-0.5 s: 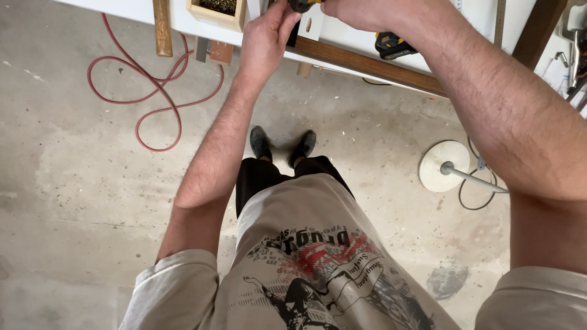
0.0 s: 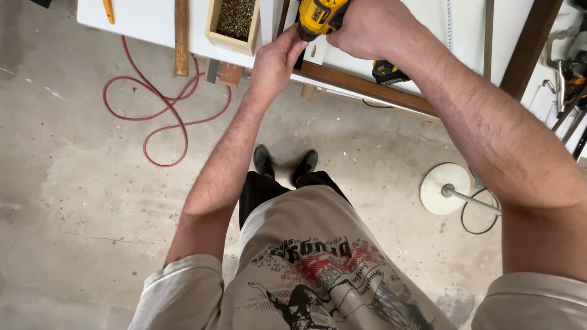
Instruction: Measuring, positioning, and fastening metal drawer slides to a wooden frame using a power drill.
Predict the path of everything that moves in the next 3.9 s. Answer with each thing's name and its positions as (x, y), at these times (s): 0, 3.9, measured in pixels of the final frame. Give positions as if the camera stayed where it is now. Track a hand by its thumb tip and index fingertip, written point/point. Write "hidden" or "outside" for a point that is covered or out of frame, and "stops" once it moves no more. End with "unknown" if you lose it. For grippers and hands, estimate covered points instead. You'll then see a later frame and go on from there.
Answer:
yellow cordless drill: (323, 13) (388, 75)
left hand: (304, 45)/(299, 22) (248, 12)/(270, 8)
right hand: (334, 36)/(348, 36) (351, 46)/(351, 53)

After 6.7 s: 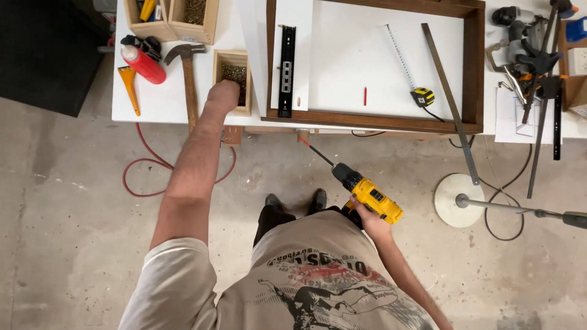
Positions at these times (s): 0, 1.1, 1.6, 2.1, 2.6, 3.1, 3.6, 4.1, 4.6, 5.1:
yellow cordless drill: (369, 193) (373, 197) (369, 198) (374, 197) (373, 201) (391, 203) (400, 210) (398, 206) stops
small screw: hidden hidden (274, 142) (285, 139) (292, 135) (318, 130) (326, 136) (324, 139) stops
left hand: (231, 97)/(232, 101) (225, 99)/(224, 94) (270, 137)/(266, 131) (282, 132)/(276, 128) (289, 131)/(285, 128) (305, 89)/(292, 76) (307, 77)/(287, 68) (300, 81)/(284, 70) (297, 72)/(284, 63) (294, 74)/(281, 61)
right hand: (352, 199)/(357, 202) (352, 201)/(354, 208) (349, 204)/(352, 205) (354, 202)/(356, 205) (356, 206)/(360, 205) (366, 205)/(369, 212) (380, 211)/(381, 211) (379, 210)/(381, 208) (378, 216)/(379, 207) (382, 215)/(373, 206)

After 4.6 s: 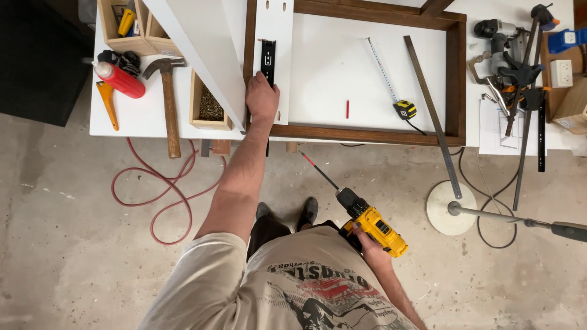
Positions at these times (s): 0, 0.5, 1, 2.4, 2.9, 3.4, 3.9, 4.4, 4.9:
yellow cordless drill: (373, 224) (372, 224) (372, 223) (373, 217) (373, 218) (373, 215) (386, 179) (365, 112) (305, 37)
black metal drawer slide: (267, 73) (267, 75) (268, 74) (264, 73) (266, 74) (265, 72) (265, 90) (263, 100) (263, 100)
small screw: (301, 152) (298, 153) (299, 152) (299, 150) (298, 149) (300, 147) (303, 119) (286, 93) (258, 53)
left hand: (274, 84)/(261, 75) (272, 85)/(258, 73) (273, 85)/(260, 74) (269, 86)/(257, 76) (271, 85)/(258, 75) (271, 85)/(258, 74) (274, 109)/(266, 101) (207, 91)/(207, 98) (255, 61)/(259, 50)
right hand: (355, 232)/(356, 222) (360, 230)/(350, 221) (359, 230)/(351, 222) (352, 223)/(351, 225) (351, 223)/(352, 227) (352, 220)/(353, 222) (364, 185)/(369, 194) (352, 131)/(359, 115) (303, 61)/(311, 48)

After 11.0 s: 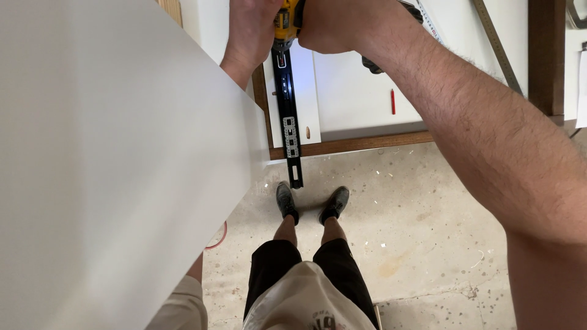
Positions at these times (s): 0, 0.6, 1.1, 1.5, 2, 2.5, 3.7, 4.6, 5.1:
yellow cordless drill: (287, 16) (285, 16) (286, 15) (287, 17) (316, 69) (406, 235) (391, 208) (423, 253) (414, 279)
black metal drawer slide: (288, 110) (288, 110) (288, 110) (288, 110) (288, 110) (288, 110) (286, 112) (284, 93) (283, 95)
right hand: (320, 26)/(317, 28) (316, 29)/(311, 27) (315, 30)/(308, 26) (319, 33)/(312, 32) (324, 96)/(338, 94) (382, 225)/(392, 220) (366, 208)/(366, 206) (391, 242)/(387, 245) (379, 276)/(381, 268)

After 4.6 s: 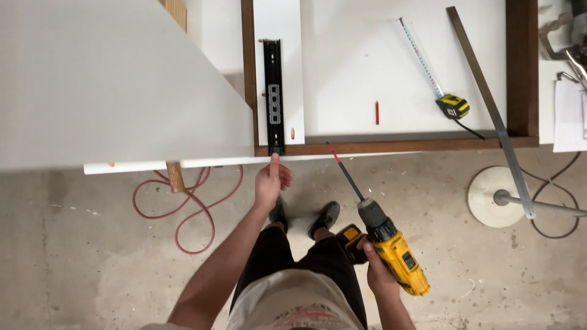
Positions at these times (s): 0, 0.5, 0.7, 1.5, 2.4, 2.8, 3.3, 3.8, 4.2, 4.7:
yellow cordless drill: (396, 257) (383, 278) (360, 281) (298, 239) (361, 271) (400, 276) (481, 280) (487, 258) (494, 252) (506, 248)
yellow and black tape measure: (453, 106) (453, 106) (453, 106) (453, 106) outside outside (573, 115) stops
long steel ruler: (491, 110) (491, 110) (491, 110) (491, 110) (491, 110) (491, 110) (491, 110) (507, 113) outside outside
left hand: (276, 158)/(290, 180) (335, 257)/(349, 249) (369, 299)/(372, 273) (308, 215)/(306, 212) (361, 242)/(368, 251) (404, 247)/(409, 255) (480, 252)/(482, 262) (498, 232)/(481, 233) (500, 226)/(493, 233) (511, 221)/(504, 228)
right hand: (366, 245)/(363, 248) (348, 273)/(352, 266) (334, 284)/(338, 275) (433, 138)/(439, 130) outside (586, 147)/outside (563, 117)/(576, 112) (525, 181)/(530, 166) outside outside

